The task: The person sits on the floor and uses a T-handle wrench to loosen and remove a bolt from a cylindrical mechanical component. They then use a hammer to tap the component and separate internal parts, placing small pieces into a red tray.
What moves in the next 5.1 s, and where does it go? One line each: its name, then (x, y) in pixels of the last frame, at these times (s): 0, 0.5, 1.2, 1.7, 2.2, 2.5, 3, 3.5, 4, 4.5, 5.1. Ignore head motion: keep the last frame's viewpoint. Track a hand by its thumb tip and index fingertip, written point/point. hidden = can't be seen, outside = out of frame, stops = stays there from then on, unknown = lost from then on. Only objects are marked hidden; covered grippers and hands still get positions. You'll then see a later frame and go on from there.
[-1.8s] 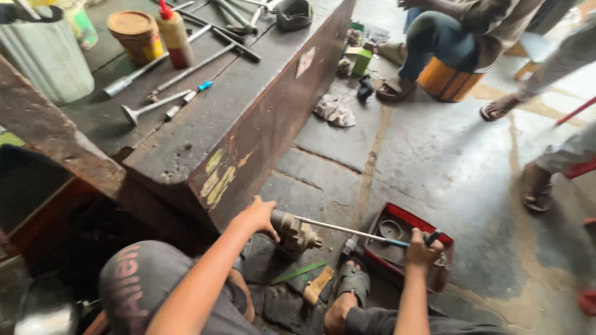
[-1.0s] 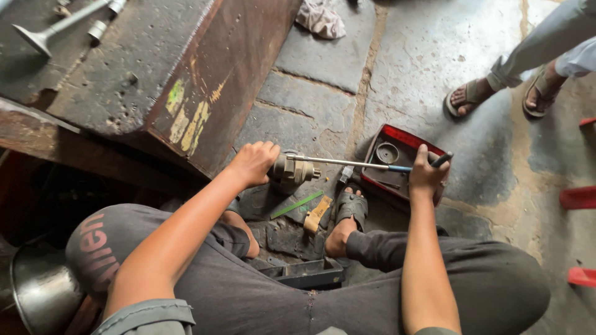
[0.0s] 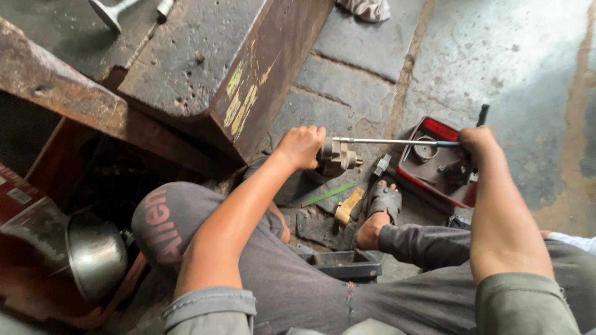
blue T-handle socket wrench: (410, 142) (408, 146) (419, 150) (415, 140) (403, 134) (413, 131) (422, 140) (399, 158) (395, 159) (393, 162) (384, 151)
left hand: (312, 161)/(315, 138) (323, 179)/(313, 146) (323, 171)/(328, 156) (325, 169)/(324, 151) (324, 173)/(320, 152) (323, 169)/(325, 134) (322, 167)/(318, 138) stops
right hand: (458, 134)/(458, 140) (487, 119)/(461, 137) (501, 119)/(483, 141) (487, 94)/(477, 126) (463, 85)/(456, 105) (466, 97)/(466, 107) (434, 137)/(441, 138) (412, 155)/(420, 144) (408, 156)/(413, 141) (402, 159)/(408, 141) (386, 155)/(393, 147)

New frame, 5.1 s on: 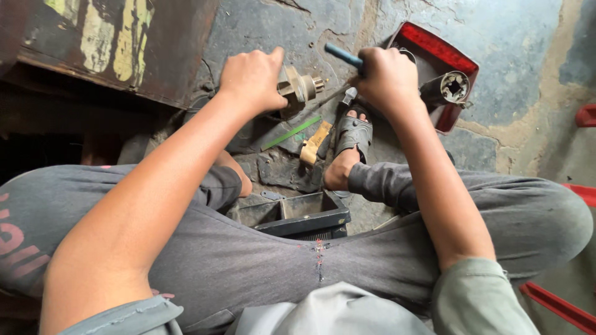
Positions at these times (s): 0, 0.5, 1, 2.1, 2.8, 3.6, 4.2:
blue T-handle socket wrench: (352, 74) (359, 69) (367, 73) (328, 80) (331, 75) (319, 78) (320, 80)
right hand: (355, 80)/(364, 69) (368, 63)/(379, 59) (377, 67)/(388, 60) (338, 90)/(347, 84) (343, 88)/(350, 81) (329, 91)/(335, 81) (337, 94)/(334, 87)

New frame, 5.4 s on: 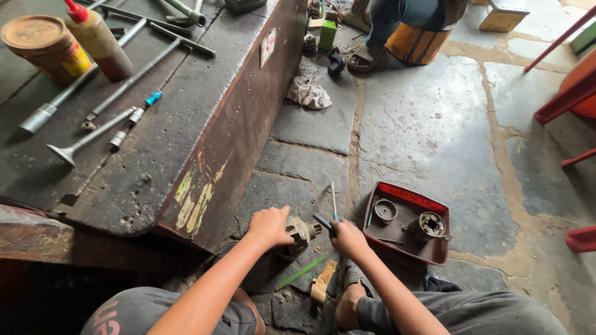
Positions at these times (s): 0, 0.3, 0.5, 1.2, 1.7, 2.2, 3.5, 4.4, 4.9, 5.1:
blue T-handle socket wrench: (334, 209) (338, 211) (339, 222) (332, 227) (328, 225) (326, 224) (331, 215) (329, 208) stops
right hand: (333, 235)/(329, 224) (335, 242)/(333, 233) (339, 259)/(335, 250) (331, 262)/(327, 263) (333, 269)/(319, 258) (331, 272)/(315, 257) (333, 251)/(322, 238) (338, 235)/(333, 224) (328, 262)/(326, 237) (324, 257)/(327, 230)

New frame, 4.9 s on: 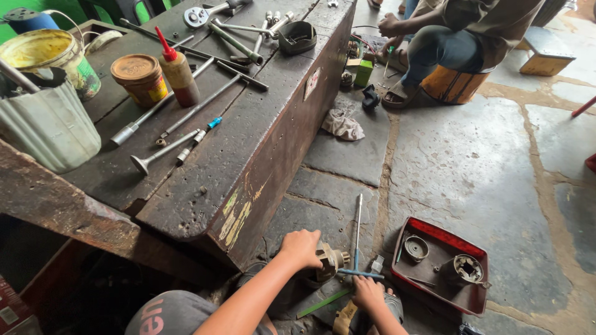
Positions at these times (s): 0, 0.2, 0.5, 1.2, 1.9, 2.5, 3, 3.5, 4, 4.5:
starter motor assembly: (327, 261) (326, 260) (326, 260) (332, 257) (305, 274) (307, 269) stops
cylindrical motor housing with brush plate: (464, 270) (464, 270) (464, 270) (464, 270) (464, 270) (464, 270) (459, 270) (462, 239) (387, 203) (321, 203)
left hand: (320, 268)/(312, 243) (319, 267)/(312, 241) (319, 262)/(311, 245) (318, 241)/(321, 251) (282, 277)/(292, 286) (282, 244)/(265, 229) (313, 240)/(306, 216) (308, 216)/(301, 190) (362, 270)/(361, 200) (310, 236)/(329, 194)
right hand: (352, 296)/(351, 270) (348, 291)/(353, 262) (343, 274)/(348, 256) (356, 260)/(342, 270) (304, 268)/(323, 265) (393, 219)/(408, 207) (442, 277)/(480, 257) (450, 246)/(474, 224) (399, 227)/(422, 186) (365, 252)/(359, 170)

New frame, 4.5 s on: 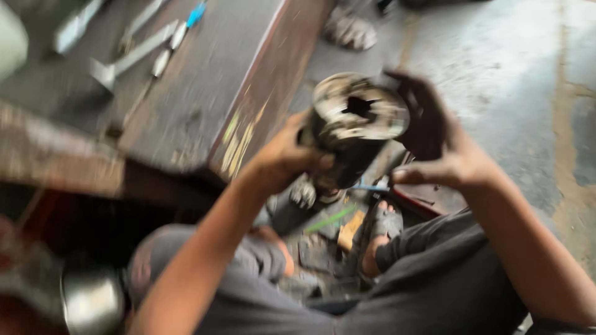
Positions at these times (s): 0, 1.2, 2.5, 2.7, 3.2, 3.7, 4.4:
starter motor assembly: (312, 193) (312, 193) (312, 200) (313, 202) (333, 192) (338, 188) (364, 175)
cylindrical motor housing with brush plate: (354, 126) (340, 163) (330, 180) (330, 181) (340, 177) (338, 178) (343, 176)
left hand: (330, 164)/(347, 113) (321, 168)/(323, 155) (301, 221)/(306, 169) (309, 221)/(302, 172) (330, 206)/(324, 149) (313, 207)/(335, 158) (342, 206)/(325, 152)
right hand: (398, 181)/(393, 81) (332, 191)/(349, 138) (338, 199)/(320, 157) (335, 202)/(325, 159) (351, 188)/(331, 154) (370, 182)/(363, 154) (394, 185)/(392, 158)

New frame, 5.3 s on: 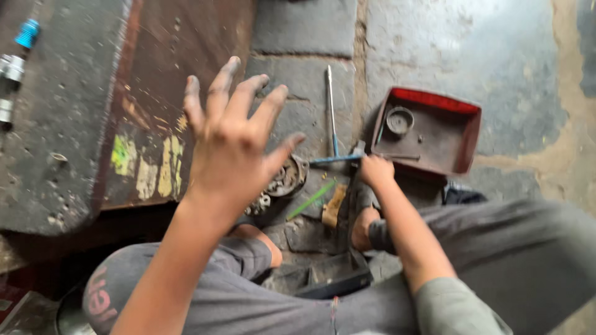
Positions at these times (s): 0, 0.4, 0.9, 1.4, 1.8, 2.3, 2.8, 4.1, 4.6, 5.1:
starter motor assembly: (276, 189) (276, 189) (294, 167) (276, 188) (284, 185) (275, 188) (276, 188) (283, 177) stops
cylindrical motor housing with brush plate: (287, 175) (287, 175) (274, 175) (288, 169) (293, 165) (287, 166) (285, 168) (288, 163) stops
hammer: (358, 151) (358, 151) (358, 151) (373, 146) (399, 125) (340, 166) (332, 169) (305, 207) (295, 140) (292, 137)
left hand: (299, 144)/(279, 100) (280, 179)/(264, 116) (269, 206)/(265, 154) (290, 194)/(275, 142) (296, 190)/(280, 152) (292, 188)/(269, 158) (291, 190)/(271, 164) (248, 117)/(248, 106) unknown
right hand: (360, 164)/(363, 161) (372, 168)/(380, 170) (356, 178)/(375, 156) (371, 162)/(383, 152) (397, 153)/(400, 127) (357, 170)/(361, 173) (350, 172)/(361, 173) (351, 193)/(353, 190) (336, 122)/(340, 120) (337, 115)/(355, 120)

